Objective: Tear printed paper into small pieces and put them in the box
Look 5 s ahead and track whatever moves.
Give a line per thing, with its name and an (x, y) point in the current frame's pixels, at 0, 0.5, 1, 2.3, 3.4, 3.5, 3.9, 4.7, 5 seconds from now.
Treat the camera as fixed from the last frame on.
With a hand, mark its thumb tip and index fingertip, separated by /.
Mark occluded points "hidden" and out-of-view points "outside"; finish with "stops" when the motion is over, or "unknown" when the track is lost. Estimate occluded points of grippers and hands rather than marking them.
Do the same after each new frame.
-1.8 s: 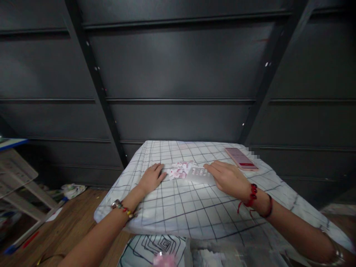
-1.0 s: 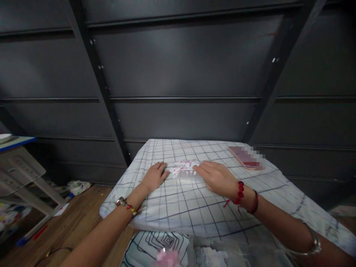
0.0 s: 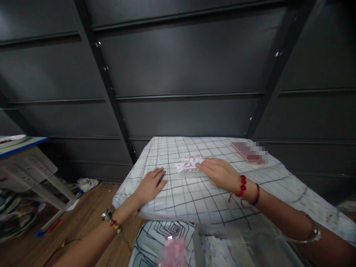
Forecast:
translucent slotted plastic divider: (196, 172) (201, 180) (213, 179) (230, 167) (219, 153) (216, 151) (203, 154) (203, 155) (202, 157)
left hand: (165, 181)/(166, 172) (167, 184)/(166, 173) (166, 206)/(165, 182) (164, 209)/(165, 181) (189, 183)/(187, 161) (189, 182)/(185, 160) (180, 164)/(173, 151) (181, 159)/(178, 151) (183, 160)/(179, 151)
right hand: (207, 169)/(196, 167) (214, 177)/(201, 176) (229, 181)/(216, 174) (237, 155)/(227, 151) (220, 146)/(220, 148) (217, 145)/(216, 148) (210, 148)/(201, 149) (212, 151)/(204, 152) (212, 153)/(204, 153)

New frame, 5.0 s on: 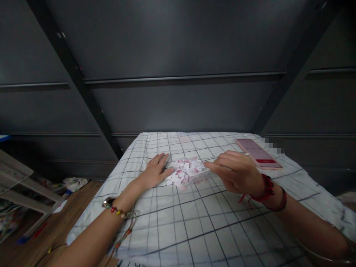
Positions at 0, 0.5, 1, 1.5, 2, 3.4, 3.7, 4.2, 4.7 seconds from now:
translucent slotted plastic divider: (202, 175) (205, 176) (208, 177) (196, 186) (197, 190) (221, 175) (224, 177) (228, 167) (228, 162)
left hand: (174, 170)/(169, 155) (182, 186)/(178, 158) (181, 179)/(177, 157) (170, 165)/(166, 152) (170, 167)/(166, 154) stops
right hand: (217, 169)/(205, 168) (222, 169)/(209, 169) (221, 169)/(210, 168) (213, 182)/(200, 178) (213, 187)/(199, 183) (234, 165)/(222, 166) (235, 163)/(224, 165) (236, 157)/(227, 157) (238, 153)/(227, 152)

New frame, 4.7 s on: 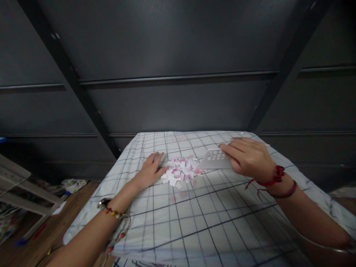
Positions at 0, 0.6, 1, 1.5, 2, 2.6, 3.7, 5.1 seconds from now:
translucent slotted plastic divider: (220, 159) (217, 165) (216, 168) (215, 168) (214, 169) (202, 175) (194, 192) (222, 232)
left hand: (167, 167)/(164, 154) (167, 167)/(163, 154) (166, 167)/(163, 154) (166, 167)/(163, 154) (166, 166)/(163, 154) (166, 166)/(163, 154) (166, 167)/(163, 154) (141, 195)/(139, 173)
right hand: (229, 151)/(220, 150) (226, 154)/(217, 154) (225, 158)/(217, 159) (225, 158)/(216, 158) (226, 158)/(216, 158) (215, 168)/(206, 169) (210, 185)/(197, 185) (251, 241)/(229, 228)

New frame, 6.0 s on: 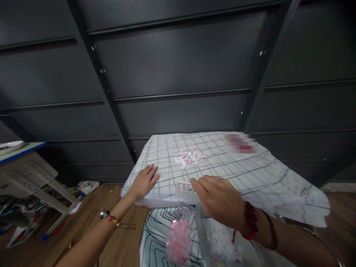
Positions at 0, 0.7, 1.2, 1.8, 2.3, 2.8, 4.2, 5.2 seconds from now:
translucent slotted plastic divider: (190, 192) (215, 147) (213, 139) (200, 142) (203, 143) (203, 144) (198, 149) (198, 148)
left hand: (158, 175)/(157, 168) (169, 163)/(164, 157) (179, 148)/(174, 145) (176, 148)/(174, 145) stops
right hand: (202, 186)/(194, 187) (216, 141)/(212, 141) (217, 134)/(209, 133) (206, 138)/(197, 137) (199, 146)/(193, 147) (198, 148)/(192, 149) (204, 144)/(198, 147) (203, 144)/(196, 145)

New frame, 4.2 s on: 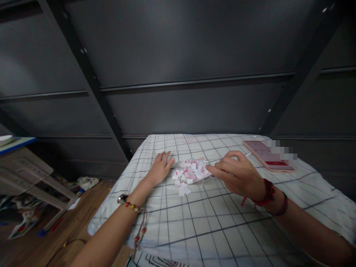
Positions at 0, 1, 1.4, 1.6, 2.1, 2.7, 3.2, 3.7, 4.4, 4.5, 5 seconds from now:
translucent slotted plastic divider: (208, 175) (208, 173) (208, 173) (205, 171) (207, 175) (209, 175) (200, 180) (199, 183) (197, 173) (198, 174) (202, 172)
right hand: (220, 169)/(207, 171) (218, 167)/(205, 167) (218, 167)/(205, 167) (217, 166)/(204, 166) (219, 168)/(206, 170) (221, 168)/(207, 170) (208, 176)/(197, 175) (209, 177)/(198, 177) (197, 187)/(188, 183) (200, 186)/(190, 183) (201, 185)/(191, 183)

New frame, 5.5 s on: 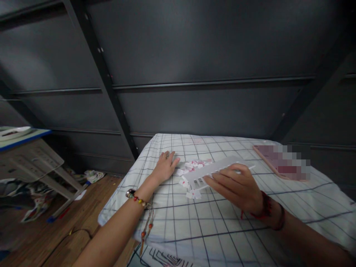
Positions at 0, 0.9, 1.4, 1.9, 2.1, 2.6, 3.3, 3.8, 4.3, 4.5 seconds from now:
translucent slotted plastic divider: (214, 170) (213, 173) (210, 174) (210, 181) (214, 179) (214, 178) (227, 185) (226, 178) (230, 184) (222, 191)
pile of torn white and pink paper scraps: (194, 169) (193, 172) (196, 171) (198, 173) (198, 173) (198, 171) (203, 170) stops
right hand: (214, 181)/(203, 180) (214, 184)/(204, 183) (219, 181)/(208, 180) (223, 176)/(211, 177) (225, 173)/(213, 175) (228, 174)/(215, 176) (242, 177)/(229, 178) (242, 171)/(229, 172) (245, 175)/(231, 176) (240, 180)/(227, 181)

